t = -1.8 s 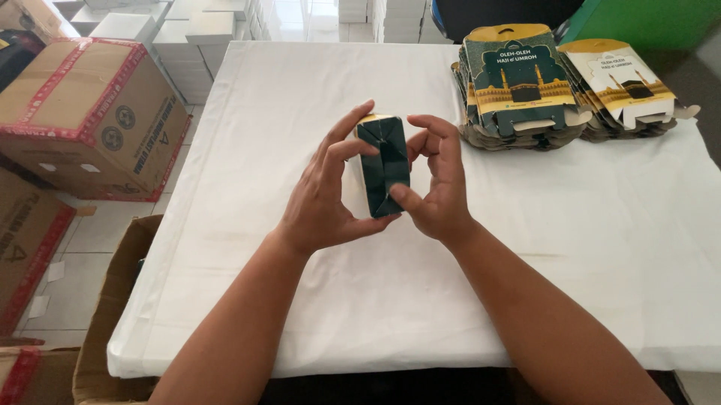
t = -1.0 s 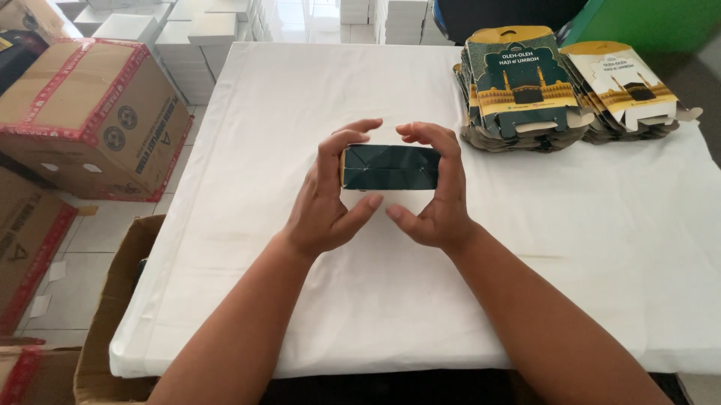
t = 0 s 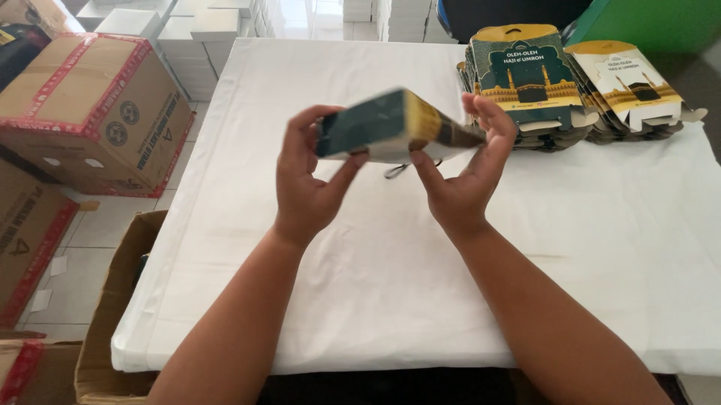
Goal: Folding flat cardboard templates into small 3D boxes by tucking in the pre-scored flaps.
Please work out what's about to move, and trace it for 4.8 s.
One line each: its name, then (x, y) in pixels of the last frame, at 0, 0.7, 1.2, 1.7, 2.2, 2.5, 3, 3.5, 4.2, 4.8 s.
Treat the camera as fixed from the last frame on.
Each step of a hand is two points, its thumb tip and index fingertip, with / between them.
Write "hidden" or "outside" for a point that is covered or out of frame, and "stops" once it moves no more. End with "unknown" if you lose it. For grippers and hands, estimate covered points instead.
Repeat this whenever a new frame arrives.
green and gold cardboard gift box: (394, 129) (384, 154) (371, 149) (361, 142) (390, 162) (388, 159) (375, 168) stops
left hand: (366, 155)/(329, 107) (397, 181)/(328, 94) (389, 172)/(326, 90) (393, 176)/(321, 88) (386, 188)/(371, 113) (410, 202)/(368, 111) (354, 161)/(351, 109) (336, 140)/(340, 121) (364, 147)/(347, 158) (346, 140)/(343, 147)
right hand: (409, 151)/(479, 101) (418, 142)/(420, 104) (420, 149)/(438, 113) (423, 136)/(423, 139) (419, 169)/(407, 165) (430, 177)/(426, 157) (410, 159)/(402, 144) (391, 171)/(428, 137) (370, 169)/(374, 132) (415, 152)/(405, 135)

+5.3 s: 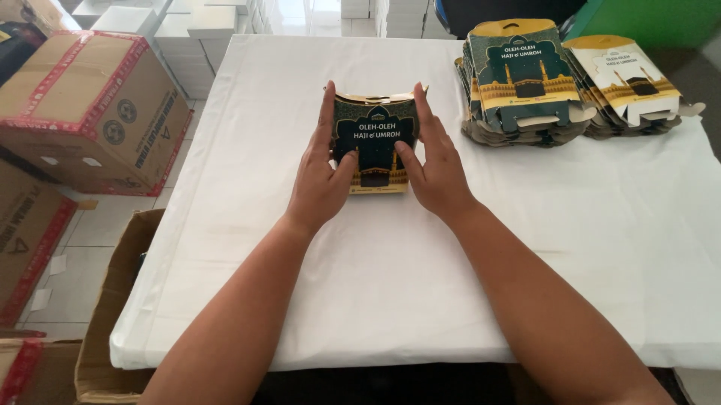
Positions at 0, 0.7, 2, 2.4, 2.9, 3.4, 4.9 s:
green and gold cardboard gift box: (522, 72) (522, 72) (522, 72) (522, 72) (521, 68) (542, 28) (381, 137)
left hand: (346, 154)/(328, 83) (357, 169)/(332, 99) (104, 250)/(106, 239) (303, 146)/(292, 110) (388, 187)/(382, 164) (387, 189)/(382, 167) (393, 182)/(343, 94)
right hand: (401, 138)/(422, 81) (386, 157)/(413, 100) (381, 178)/(375, 167) (383, 169)/(380, 157) (468, 86)/(509, 52) (547, 45)/(545, 58) (403, 158)/(445, 88)

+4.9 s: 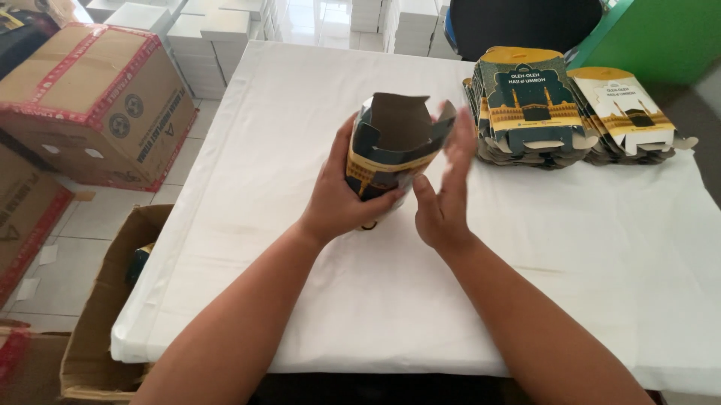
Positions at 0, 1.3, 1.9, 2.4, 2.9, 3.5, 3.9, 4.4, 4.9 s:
green and gold cardboard gift box: (392, 152) (391, 170) (394, 163) (400, 165) (397, 165) (395, 162) (423, 152) (401, 157) (397, 154)
left hand: (403, 197)/(361, 109) (371, 166)/(370, 156) (392, 203)/(395, 176) (393, 196)/(395, 188) (387, 201)/(383, 187) (359, 161)/(348, 107) (399, 198)/(393, 169) (398, 200)/(405, 183) (392, 193)/(393, 187)
right hand: (417, 175)/(461, 111) (425, 184)/(417, 154) (393, 205)/(427, 171) (396, 200)/(396, 182) (392, 204)/(405, 190) (388, 201)/(425, 184) (435, 163)/(430, 146) (410, 197)/(438, 181) (400, 194)/(411, 187)

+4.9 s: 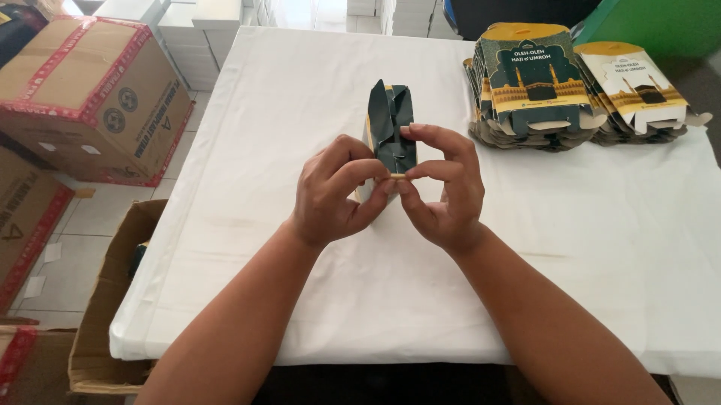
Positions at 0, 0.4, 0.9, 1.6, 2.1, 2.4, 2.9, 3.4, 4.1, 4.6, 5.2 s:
green and gold cardboard gift box: (390, 137) (386, 132) (408, 145) (409, 139) (411, 135) (410, 136) (408, 140) (404, 145) (385, 152) (384, 151) (373, 142)
left hand: (389, 180)/(390, 174) (398, 178)/(367, 145) (384, 156)/(375, 140) (399, 174)/(396, 146) (397, 173)/(396, 145) (395, 175)/(394, 144) (397, 170)/(397, 146) (384, 162)/(393, 140) (394, 168)/(392, 148) (393, 169)/(386, 160) (381, 155)/(372, 147)
right hand: (398, 181)/(408, 174) (406, 203)/(393, 161) (412, 159)/(429, 143) (412, 148)/(421, 150) (408, 149)/(418, 150) (406, 147)/(413, 153) (402, 154)/(412, 163) (425, 157)/(418, 129) (402, 158)/(406, 152) (401, 156)/(404, 152) (387, 165)/(393, 138)

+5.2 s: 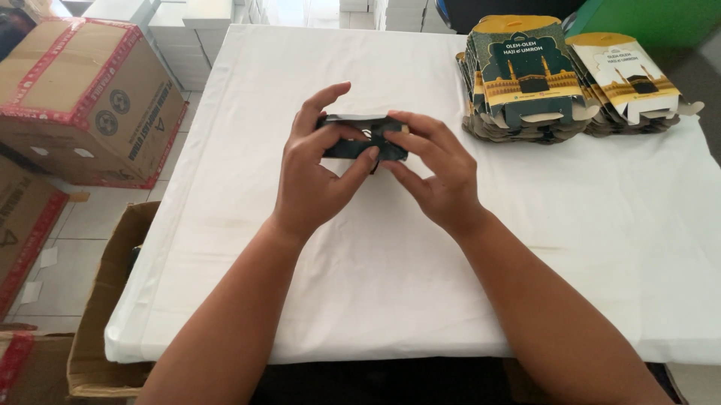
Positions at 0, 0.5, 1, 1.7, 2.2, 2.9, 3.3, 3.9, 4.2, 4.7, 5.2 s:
green and gold cardboard gift box: (364, 138) (369, 130) (374, 131) (394, 159) (388, 139) (384, 154) (391, 159) (391, 156) (389, 154) (381, 106) (376, 115)
left hand: (372, 151)/(363, 143) (358, 132)/(332, 97) (399, 191)/(352, 102) (404, 205)/(378, 162) (405, 188)/(375, 139) (371, 166)/(364, 127) (394, 189)/(372, 132) (389, 180)/(369, 137) (390, 178)/(367, 136) (344, 123)/(320, 77) (356, 132)/(300, 88)
right hand: (379, 161)/(384, 133) (404, 147)/(414, 115) (401, 182)/(395, 146) (399, 165)/(416, 137) (388, 187)/(417, 114) (395, 178)/(423, 124) (387, 182)/(417, 129) (390, 179)/(417, 132) (390, 178)/(416, 133) (408, 136)/(485, 79) (415, 128)/(443, 88)

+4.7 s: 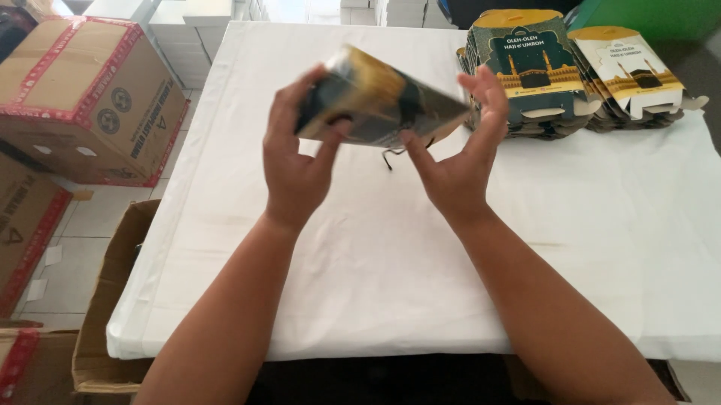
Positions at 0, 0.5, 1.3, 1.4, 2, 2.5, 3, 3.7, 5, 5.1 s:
green and gold cardboard gift box: (380, 101) (376, 111) (366, 130) (362, 124) (389, 155) (381, 154) (378, 148) (377, 146) (376, 157) (375, 157)
left hand: (343, 119)/(318, 72) (356, 128)/(299, 84) (389, 174)/(327, 80) (382, 160)/(321, 72) (400, 190)/(362, 88) (365, 150)/(365, 98) (366, 140)/(361, 136) (368, 144)/(355, 132) (360, 134)/(348, 139) (357, 133)/(347, 138)
right hand: (407, 131)/(485, 73) (415, 123)/(443, 83) (406, 131)/(394, 118) (412, 123)/(411, 126) (440, 165)/(406, 128) (425, 140)/(424, 140) (387, 156)/(387, 131) (405, 145)/(421, 117) (425, 139)/(415, 131) (423, 138)/(413, 127)

